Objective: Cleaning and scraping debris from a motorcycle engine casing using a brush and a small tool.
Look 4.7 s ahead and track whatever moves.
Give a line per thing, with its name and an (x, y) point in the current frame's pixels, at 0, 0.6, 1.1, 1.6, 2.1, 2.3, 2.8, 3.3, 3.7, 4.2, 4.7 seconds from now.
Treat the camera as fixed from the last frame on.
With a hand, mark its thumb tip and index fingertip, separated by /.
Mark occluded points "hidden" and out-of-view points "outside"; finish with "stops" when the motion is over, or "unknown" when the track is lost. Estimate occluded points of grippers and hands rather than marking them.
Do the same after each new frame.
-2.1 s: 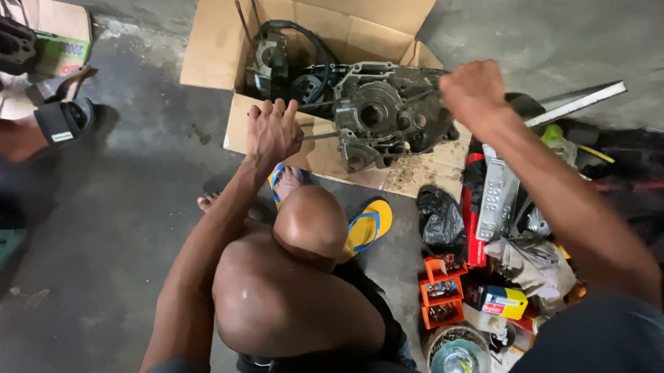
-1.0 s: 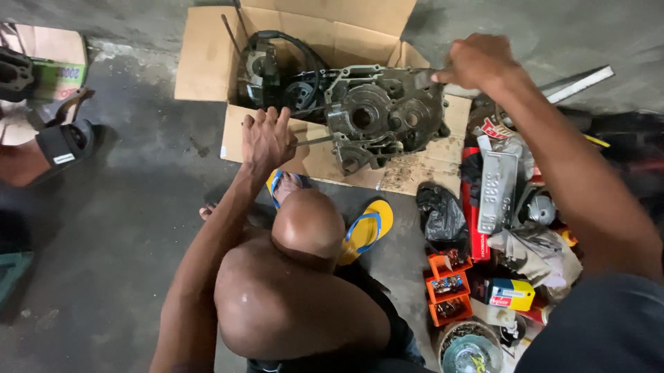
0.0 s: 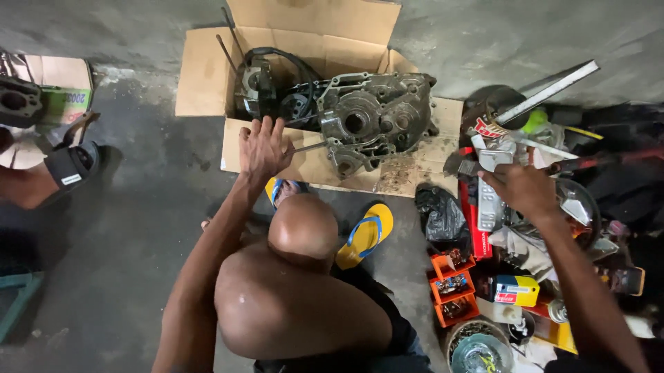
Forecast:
grey metal engine casing half with long studs: (376, 119) (373, 119) (374, 117) (376, 115) (376, 114) (377, 115) (387, 114) (428, 151) (420, 166) (404, 152) (392, 137)
flat paint brush: (472, 169) (443, 181) (465, 127) (470, 99) (462, 106) (453, 107) (471, 101) (519, 129) (499, 138) (483, 121) (472, 86)
left hand: (289, 140)/(279, 125) (294, 147)/(278, 119) (293, 150)/(281, 118) (297, 145)/(283, 116) (297, 146)/(284, 115) (300, 139)/(284, 113) (306, 135)/(287, 113) (337, 169)/(312, 141) (333, 179)/(311, 159) (317, 164)/(295, 155) (304, 155)/(289, 153)
right hand: (480, 174)/(494, 185) (441, 198)/(431, 211) (445, 133)/(454, 142) (451, 106)/(462, 120) (438, 119)/(440, 130) (442, 131)/(443, 139) (446, 125)/(449, 130) (511, 157)/(503, 157) (498, 154)/(488, 163) (476, 135)/(473, 148) (460, 103)/(459, 116)

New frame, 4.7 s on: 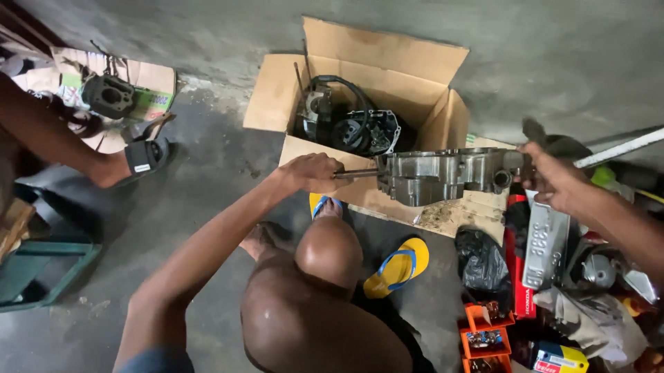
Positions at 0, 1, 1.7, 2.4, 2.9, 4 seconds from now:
grey metal engine casing half with long studs: (444, 174) (443, 149) (438, 141) (435, 137) (437, 138) (444, 144)
flat paint brush: (535, 135) (550, 137) (508, 156) (501, 147) (496, 146) (498, 171)
left hand: (355, 179)/(339, 175) (358, 154)/(333, 173) (358, 142)/(332, 168) (358, 138)/(332, 165) (355, 139)/(331, 166) (362, 141)/(341, 187)
right hand: (520, 150)/(518, 163) (529, 139)/(525, 152) (503, 157)/(492, 169) (498, 157)/(489, 161) (494, 154)/(480, 149) (520, 156)/(504, 161)

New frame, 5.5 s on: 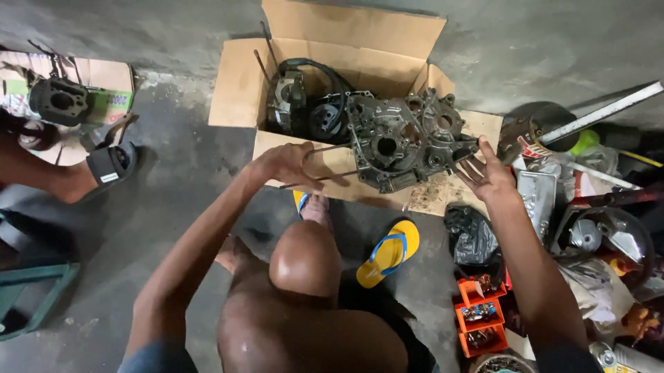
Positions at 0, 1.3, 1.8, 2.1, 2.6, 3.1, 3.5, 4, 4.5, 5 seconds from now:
flat paint brush: hidden hidden hidden hidden hidden hidden (534, 156) (464, 131) (462, 111) (457, 108)
left hand: (323, 190)/(313, 157) (313, 165)/(307, 141) (320, 169)/(295, 144) (323, 165)/(298, 136) (321, 170)/(305, 138) (329, 171)/(310, 136) (335, 172)/(314, 138) (334, 170)/(319, 135) (333, 167)/(319, 138) (332, 163)/(320, 131)
right hand: (481, 135)/(479, 146) (490, 145)/(482, 163) (472, 142)/(484, 162) (474, 139)/(477, 157) (475, 140)/(475, 156) (487, 140)/(479, 162) (519, 174)/(504, 179) (487, 159)/(484, 155) (486, 101)/(483, 98) (482, 101)/(473, 100)

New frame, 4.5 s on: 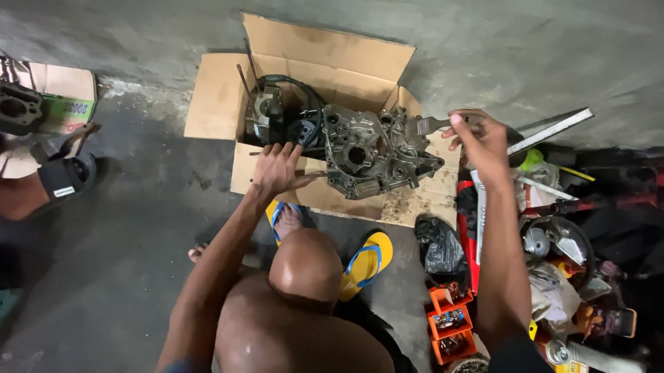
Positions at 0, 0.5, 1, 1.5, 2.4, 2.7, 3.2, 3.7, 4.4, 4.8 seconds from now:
flat paint brush: (434, 125) (430, 123) (430, 125) (443, 132) (436, 136) (433, 140) (433, 138) (452, 143) (466, 164) (464, 178)
left hand: (313, 177)/(299, 149) (312, 174)/(301, 143) (309, 167)/(301, 132) (307, 174)/(300, 143) stops
right hand: (455, 118)/(452, 115) (451, 117)/(443, 117) (452, 116)/(444, 123) (476, 135)/(464, 134) (473, 141)/(458, 137) (463, 134)/(452, 136) (456, 136)/(445, 144) (474, 137)/(467, 148) (502, 156)/(484, 163) (497, 187)/(476, 186)

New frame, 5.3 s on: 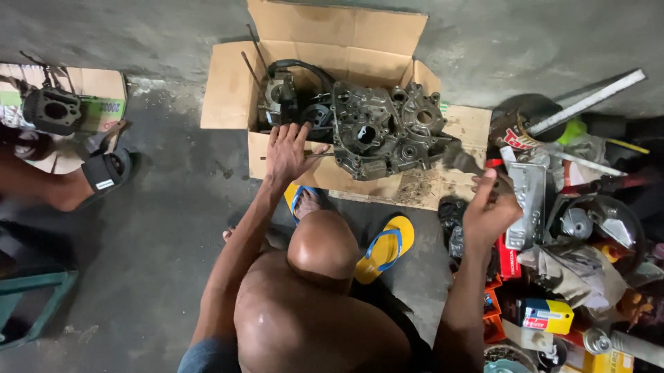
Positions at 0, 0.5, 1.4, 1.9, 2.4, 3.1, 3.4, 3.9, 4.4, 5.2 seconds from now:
flat paint brush: (469, 165) (472, 163) (445, 165) (445, 157) (418, 162) (414, 173) (414, 175) (424, 171) (416, 167) (414, 149)
right hand: (491, 174)/(480, 175) (494, 166)/(481, 172) (471, 166)/(454, 181) (477, 157)/(462, 169) (439, 159)/(436, 181) (436, 175)/(431, 203) (436, 175)/(430, 189) (445, 173)/(437, 185) (433, 167)/(427, 169) (435, 144)/(428, 155)

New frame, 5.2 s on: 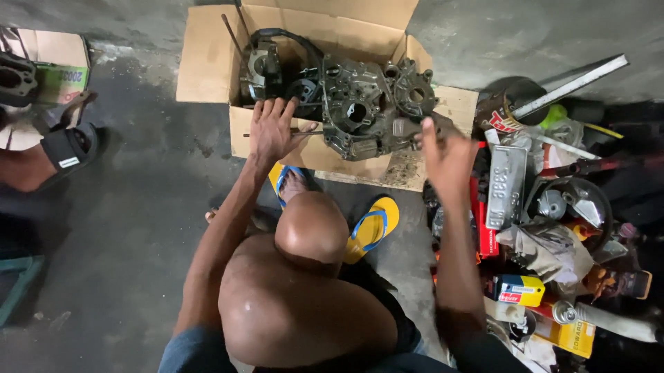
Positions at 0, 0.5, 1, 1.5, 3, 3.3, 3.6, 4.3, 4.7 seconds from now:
flat paint brush: (408, 127) (438, 131) (453, 148) (485, 154) (420, 170) (401, 174) (402, 171) (432, 148) (402, 137)
right hand: (429, 123)/(421, 135) (467, 119)/(457, 133) (485, 154)/(470, 160) (502, 167)/(506, 158) (421, 194)/(427, 180) (413, 198)/(415, 185) (421, 192)/(407, 188) (458, 169)/(444, 169) (418, 148)/(407, 143)

